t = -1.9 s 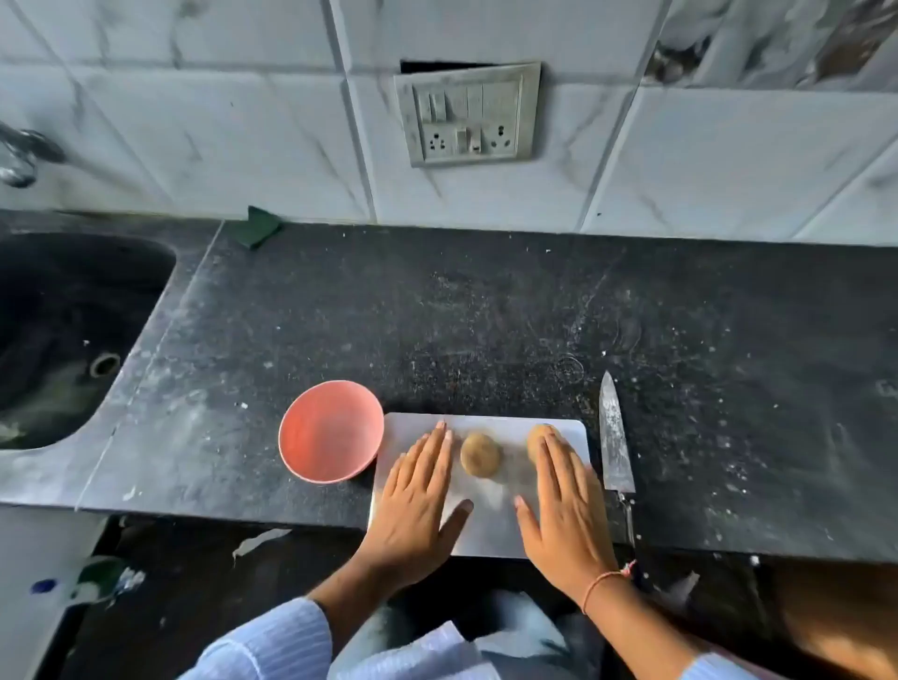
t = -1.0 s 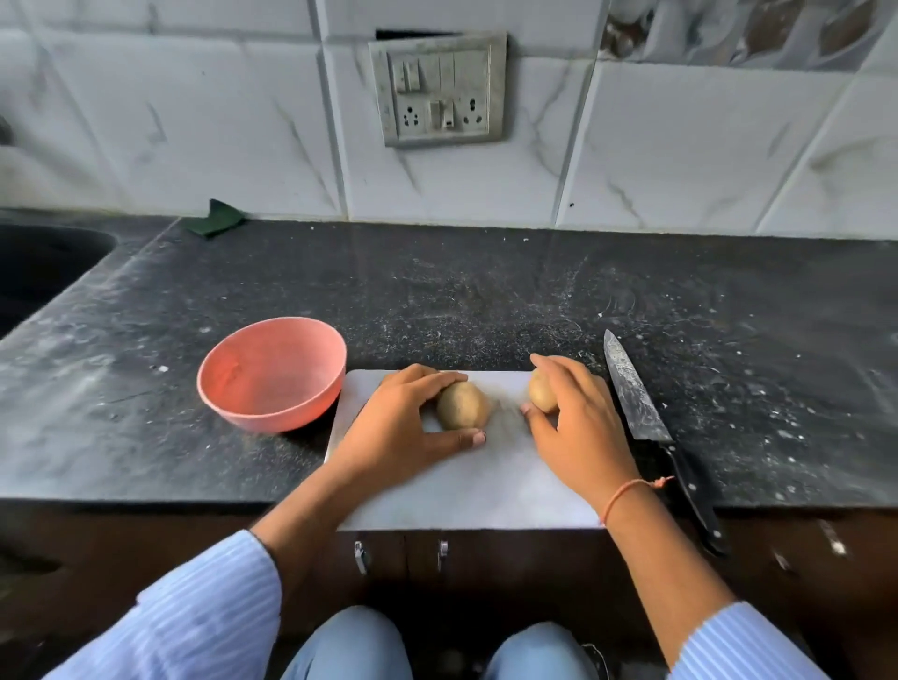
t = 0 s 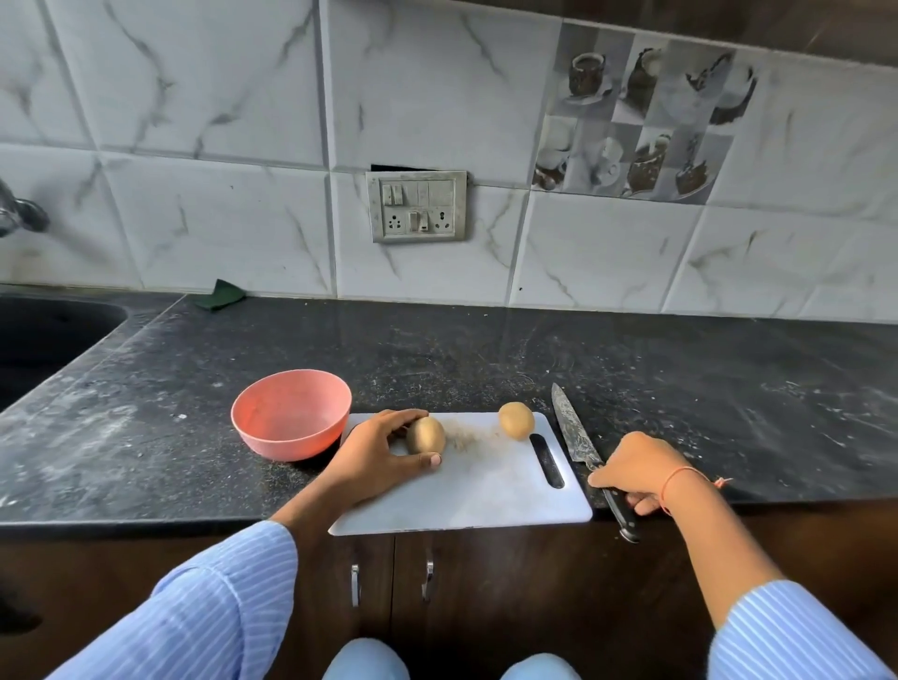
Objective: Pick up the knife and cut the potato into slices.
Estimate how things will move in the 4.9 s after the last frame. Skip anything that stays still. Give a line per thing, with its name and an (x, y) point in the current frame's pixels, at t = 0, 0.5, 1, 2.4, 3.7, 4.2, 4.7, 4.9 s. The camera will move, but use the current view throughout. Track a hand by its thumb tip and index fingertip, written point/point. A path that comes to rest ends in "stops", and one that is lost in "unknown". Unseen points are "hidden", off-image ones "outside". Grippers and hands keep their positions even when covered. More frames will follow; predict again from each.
kitchen knife with black handle: (586, 454) (587, 421) (476, 441) (447, 445) (449, 426) (437, 426) (447, 447) (456, 437)
right hand: (598, 482)/(618, 484) (590, 438)/(592, 443) (490, 463)/(494, 487) (464, 474)/(469, 483) (466, 444)/(468, 461) (452, 450)/(455, 464) (470, 479)/(474, 489) (478, 465)/(484, 486)

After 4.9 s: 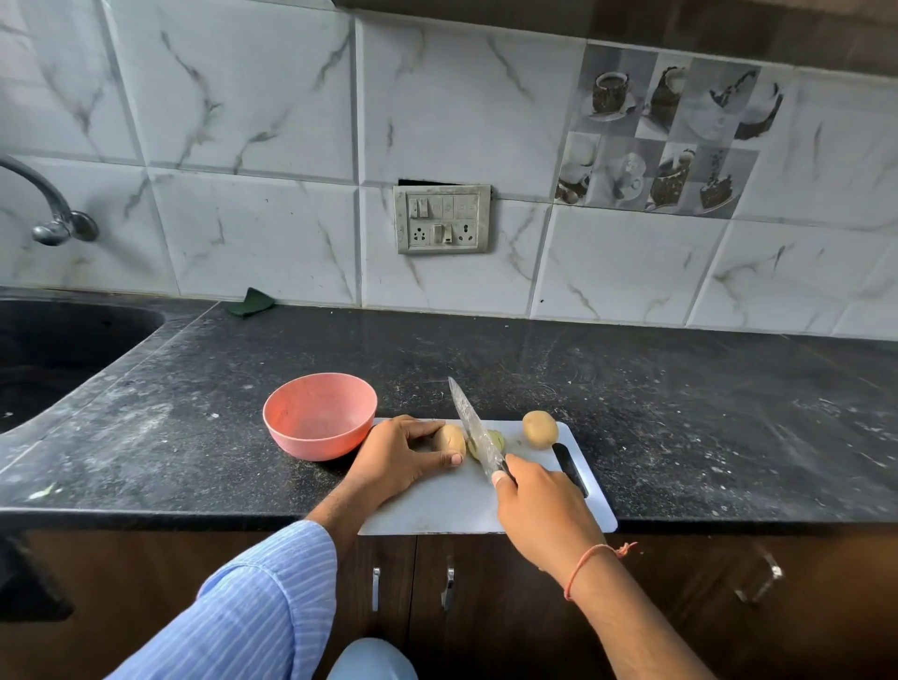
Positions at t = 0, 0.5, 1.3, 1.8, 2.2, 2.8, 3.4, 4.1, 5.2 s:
kitchen knife with black handle: (480, 440) (473, 435) (459, 424) (446, 427) (464, 456) (472, 446) (475, 433) (469, 432) (478, 434)
right hand: (502, 469)/(508, 490) (493, 459)/(493, 477) (475, 445)/(476, 460) (463, 465)/(466, 474) (485, 487)/(489, 478) (492, 471)/(496, 491) (496, 456)/(500, 479) (488, 452)/(487, 467) (500, 450)/(498, 466)

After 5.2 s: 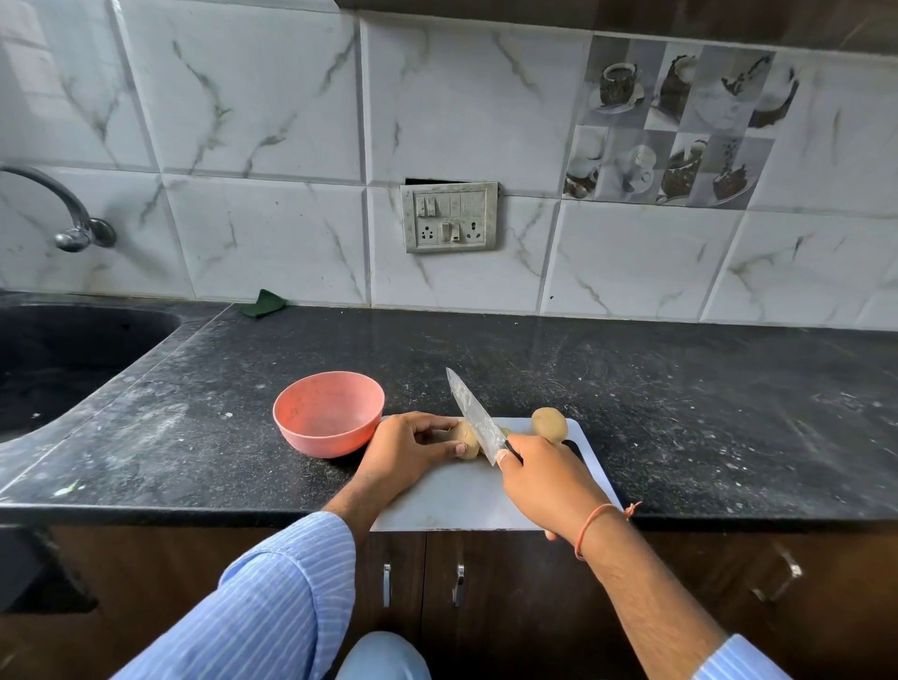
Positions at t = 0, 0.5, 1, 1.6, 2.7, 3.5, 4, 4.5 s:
kitchen knife with black handle: (485, 430) (485, 433) (478, 450) (478, 451) (481, 442) (462, 420) (452, 421) (462, 450)
round brown potato: (464, 439) (459, 439) (440, 437) (447, 443) stops
left hand: (468, 450)/(461, 424) (477, 464)/(459, 424) (454, 456)/(446, 426) stops
right hand: (507, 446)/(505, 463) (507, 454)/(505, 475) (503, 471)/(515, 498) (501, 469)/(505, 498) (503, 460)/(503, 488) (480, 441)/(479, 454) (466, 456)/(467, 468) (480, 478)/(481, 482)

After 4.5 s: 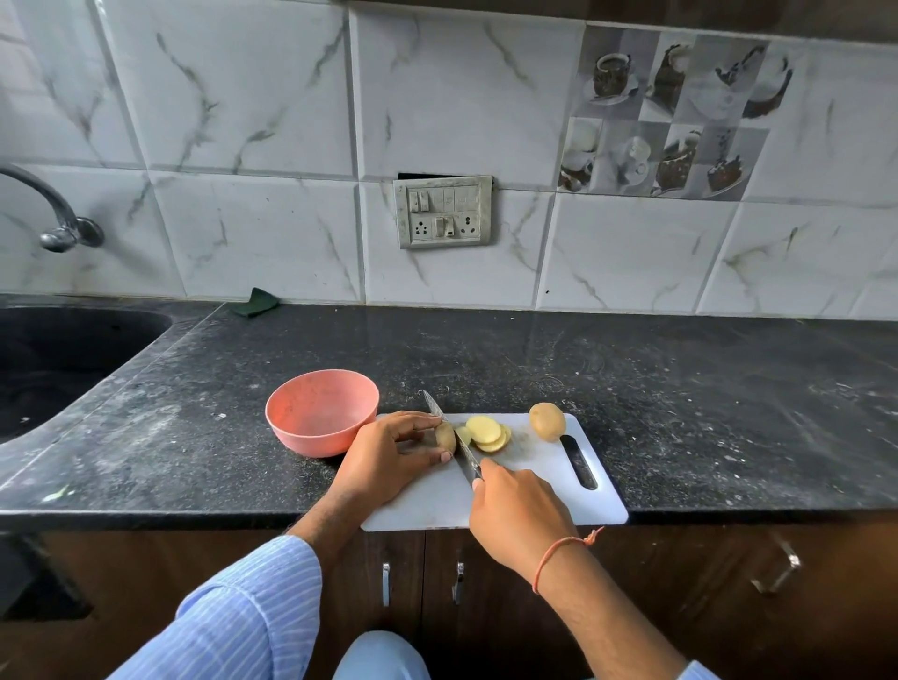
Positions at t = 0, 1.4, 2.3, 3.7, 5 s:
kitchen knife with black handle: (460, 447) (452, 417) (457, 453) (451, 417) (451, 423)
right hand: (479, 476)/(480, 480) (470, 444)/(470, 454) (479, 485)/(479, 468) (474, 452)/(475, 452) (474, 470)/(476, 443)

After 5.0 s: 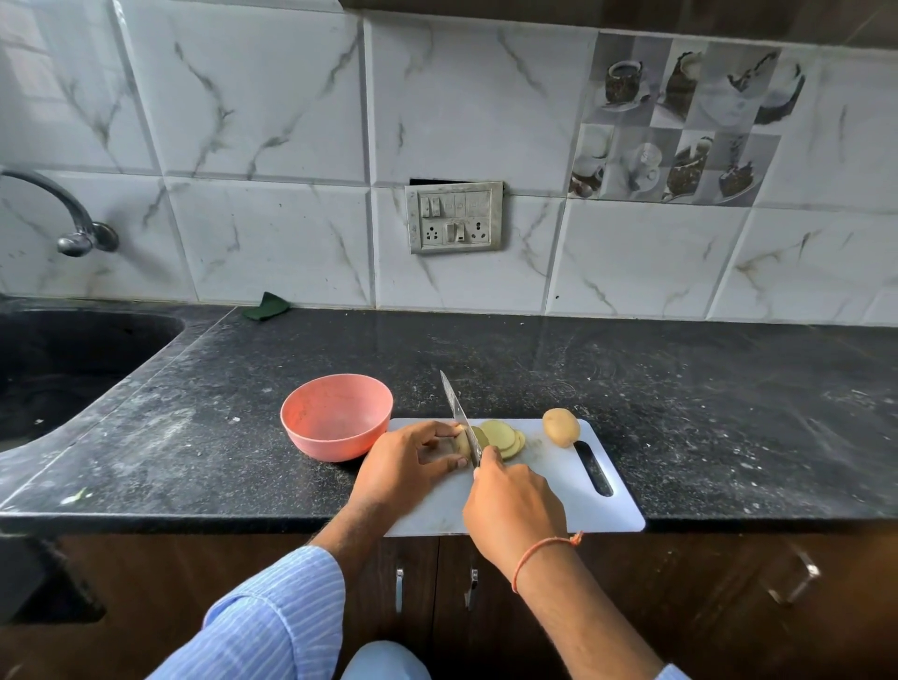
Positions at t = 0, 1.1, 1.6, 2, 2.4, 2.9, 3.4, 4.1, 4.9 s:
kitchen knife with black handle: (466, 428) (494, 449) (567, 417) (590, 417) (595, 419) (603, 415) (601, 418) (468, 446) (499, 445)
round brown potato: (463, 443) (455, 450) (453, 446) (466, 446) (494, 429) (505, 425) (517, 422) stops
round light-brown potato: (560, 426) (560, 426) (560, 426) (560, 426) (560, 426) (564, 424) (489, 417) (429, 444) (438, 433)
left hand: (464, 464)/(460, 433) (463, 465)/(450, 428) (462, 457)/(447, 427) (486, 470)/(468, 410) (513, 456)/(489, 388) (577, 447)/(565, 407) (504, 440)/(484, 399) (445, 462)/(424, 422) (452, 442)/(430, 406)
right hand: (490, 475)/(491, 448) (523, 473)/(513, 485) (591, 436)/(578, 420) (612, 439)/(598, 424) (614, 436)/(601, 422) (619, 434)/(615, 418) (616, 435)/(607, 423) (490, 471)/(488, 488) (519, 467)/(527, 491)

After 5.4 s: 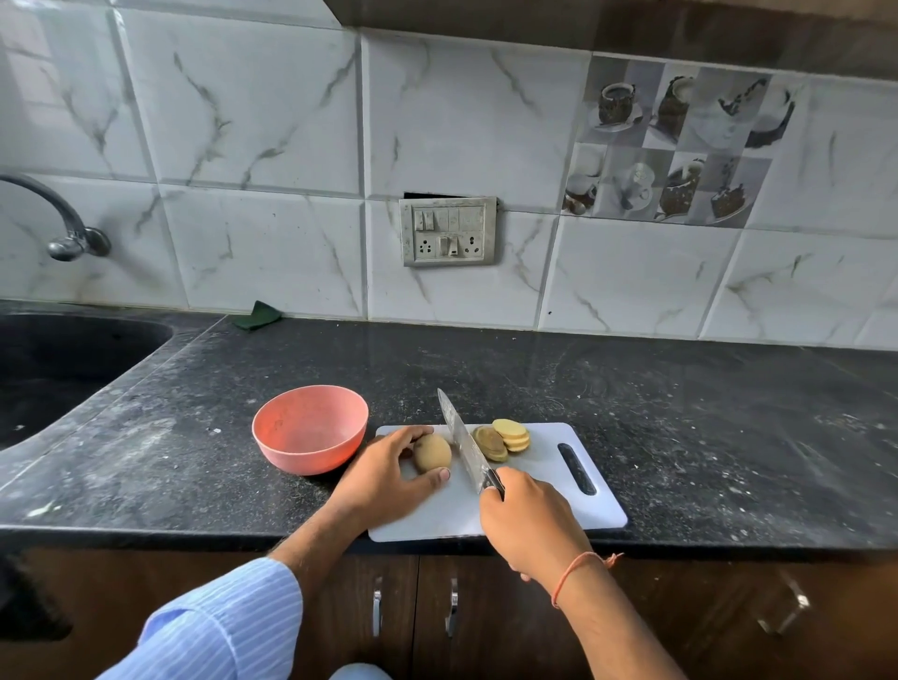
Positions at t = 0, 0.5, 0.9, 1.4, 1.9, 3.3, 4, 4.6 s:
kitchen knife with black handle: (470, 451) (458, 446) (444, 443) (462, 448) (454, 444) (453, 446) (435, 440) (462, 462)
right hand: (495, 486)/(490, 499) (482, 472)/(483, 491) (460, 485)/(462, 485) (480, 482)/(484, 497) (472, 471)/(473, 488) (473, 475)/(473, 492) (450, 477)/(453, 481) (484, 500)/(487, 516)

